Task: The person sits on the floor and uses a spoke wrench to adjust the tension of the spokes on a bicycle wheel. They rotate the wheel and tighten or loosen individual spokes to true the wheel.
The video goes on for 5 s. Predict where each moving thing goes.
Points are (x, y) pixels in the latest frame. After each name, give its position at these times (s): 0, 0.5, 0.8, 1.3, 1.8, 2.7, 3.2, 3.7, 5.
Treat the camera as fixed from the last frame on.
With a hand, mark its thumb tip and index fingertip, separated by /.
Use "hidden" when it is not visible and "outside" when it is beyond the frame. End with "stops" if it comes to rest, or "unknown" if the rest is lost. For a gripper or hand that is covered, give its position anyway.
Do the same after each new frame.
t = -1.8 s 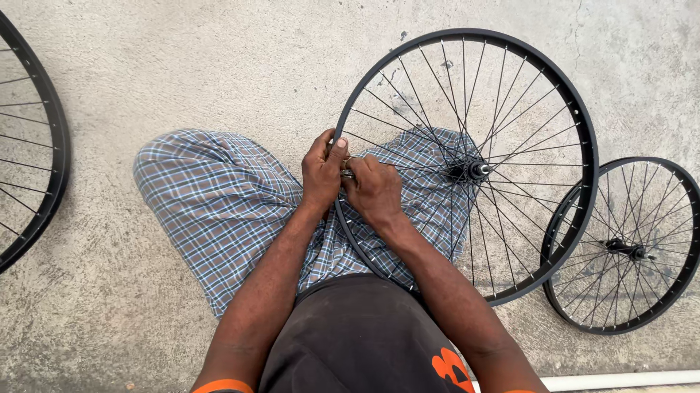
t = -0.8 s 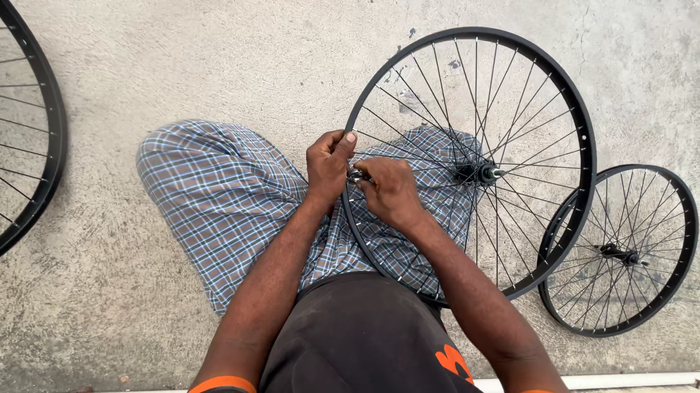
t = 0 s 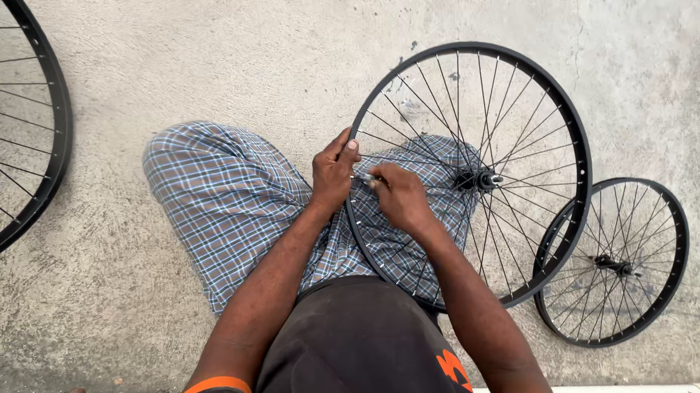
black spoked bicycle wheel: (474, 178) (474, 178) (474, 179) (471, 178) (471, 180) (473, 178) (474, 179) (485, 135) (446, 110)
small round metal spoke wrench: (369, 179) (359, 178) (363, 174) (356, 181) (356, 181) (353, 180) (356, 186) (398, 142) (370, 110)
left hand: (355, 143)/(354, 128) (355, 143)/(353, 128) (355, 141)/(354, 126) (352, 141)/(346, 126) (355, 142)/(355, 126) (353, 137)/(353, 124) (354, 142)/(352, 127) (397, 84)/(395, 60) (361, 71)/(354, 57)
right hand: (372, 180)/(373, 171) (353, 194)/(357, 166) (360, 175)/(361, 173) (363, 180)/(360, 171) (364, 187)/(361, 185) (366, 181)/(355, 169) (354, 202)/(360, 190) (392, 156)/(400, 147) (368, 118)/(372, 109)

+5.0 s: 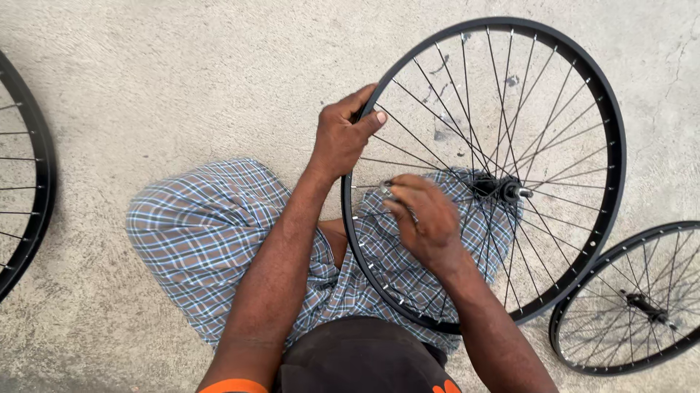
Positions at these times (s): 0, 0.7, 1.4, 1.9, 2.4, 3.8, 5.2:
black spoked bicycle wheel: (490, 182) (532, 239) (527, 241) (523, 228) (520, 230) (531, 233) (526, 232)
small round metal spoke wrench: (388, 190) (386, 254) (387, 244) (381, 227) (391, 228) (399, 239) (410, 221)
left hand: (384, 115)/(377, 87) (408, 162)/(412, 123) (402, 179)/(401, 135) (404, 158)/(402, 114) (407, 158)/(401, 122) (407, 172)/(400, 133) (400, 163)/(394, 128)
right hand: (384, 201)/(392, 190) (398, 261)/(385, 249) (390, 244)/(387, 233) (375, 236)/(384, 218) (395, 231)/(393, 221) (405, 248)/(401, 239) (412, 227)/(416, 219)

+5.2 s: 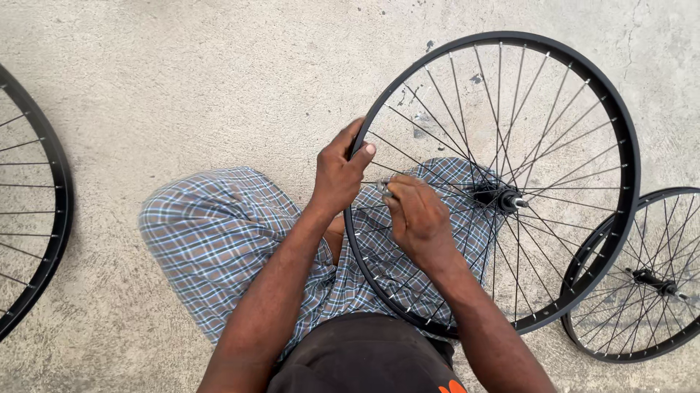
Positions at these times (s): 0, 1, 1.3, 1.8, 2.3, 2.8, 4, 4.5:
small round metal spoke wrench: (386, 190) (382, 192) (380, 200) (368, 208) (387, 194) (361, 210) (369, 208) (360, 208)
left hand: (373, 144)/(365, 117) (377, 131)/(374, 105) (373, 141)/(369, 115) (374, 143)/(368, 117) (376, 129)/(372, 108) (372, 146)/(364, 120) stops
right hand: (389, 196)/(391, 186) (376, 198)/(383, 191) (377, 204)/(384, 198) (357, 213)/(361, 191) (382, 200)/(388, 188) (362, 208)/(361, 204) (373, 211)/(367, 201) (365, 221)/(364, 198)

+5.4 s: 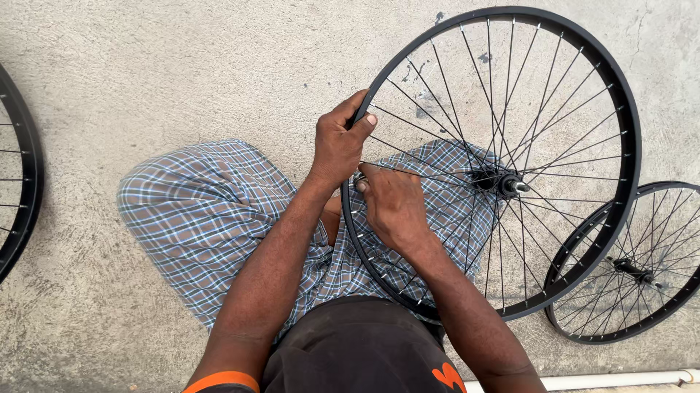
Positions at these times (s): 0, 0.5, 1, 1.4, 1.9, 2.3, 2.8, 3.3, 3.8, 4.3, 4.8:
small round metal spoke wrench: (360, 182) (361, 186) (379, 155) (385, 159) (372, 187) (371, 180) (382, 168) (370, 169) (374, 177) (379, 185) (372, 176)
left hand: (376, 119)/(372, 94) (380, 120)/(374, 95) (383, 122)/(378, 97) (385, 124)/(381, 95) (386, 129)/(383, 100) (385, 124)/(380, 97) (373, 108)/(377, 92) (375, 117)/(379, 96) (381, 121)/(381, 99) stops
right hand: (364, 183)/(362, 166) (361, 183)/(367, 181) (384, 163)/(385, 155) (382, 172)/(389, 165) (373, 183)/(381, 186) (359, 187)/(370, 168) (386, 174)/(388, 169) (365, 175)/(365, 161) (372, 176)/(388, 181) (382, 191)/(384, 183) (362, 180)/(372, 169)

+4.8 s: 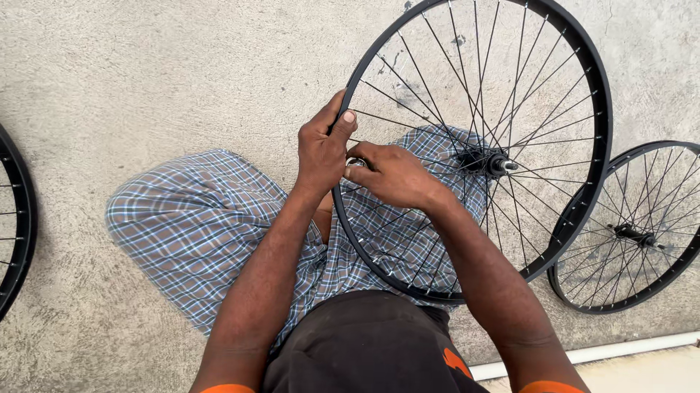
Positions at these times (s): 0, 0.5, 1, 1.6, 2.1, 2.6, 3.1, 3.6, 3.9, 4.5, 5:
black spoked bicycle wheel: (479, 153) (482, 157) (490, 162) (480, 153) (474, 151) (475, 147) (471, 148) (475, 152) (474, 148) (480, 155) (479, 154)
small round metal spoke wrench: (355, 166) (350, 164) (350, 169) (360, 165) (343, 161) (345, 163) (354, 174) (346, 172) (375, 138) (348, 174) (343, 176)
left hand: (353, 113)/(348, 88) (349, 109)/(347, 87) (345, 117)/(342, 96) (344, 104)/(347, 88) (344, 103)/(343, 85) (348, 101)/(347, 83) (350, 109)/(341, 80) (354, 111)/(345, 84) (352, 88)/(351, 70) (347, 109)/(341, 82) (352, 103)/(347, 77)
right hand: (346, 171)/(355, 159) (351, 169)/(348, 148) (352, 186)/(354, 182) (363, 177)/(362, 167) (345, 173)/(346, 150) (346, 170)/(349, 161) (360, 178)/(355, 167) (349, 174)/(354, 168) (373, 146)/(381, 139) (359, 172)/(350, 169) (349, 182)/(349, 170)

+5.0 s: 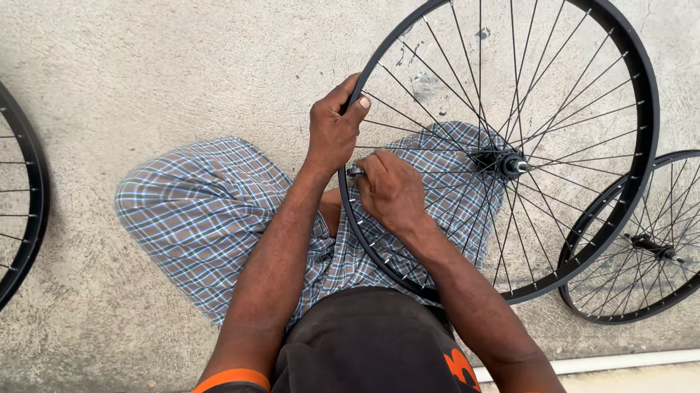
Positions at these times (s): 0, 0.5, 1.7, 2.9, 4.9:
black spoked bicycle wheel: (499, 156) (494, 156) (500, 154) (503, 157) outside
small round metal spoke wrench: (355, 171) (380, 158) (364, 180) (362, 192) hidden
left hand: (369, 97)/(365, 69) (373, 91)/(367, 63) (370, 108)/(362, 79) (366, 109)/(361, 76) outside
right hand: (362, 177)/(362, 166) (379, 170)/(387, 162) (373, 176)/(376, 177) (362, 206)/(365, 197) unknown

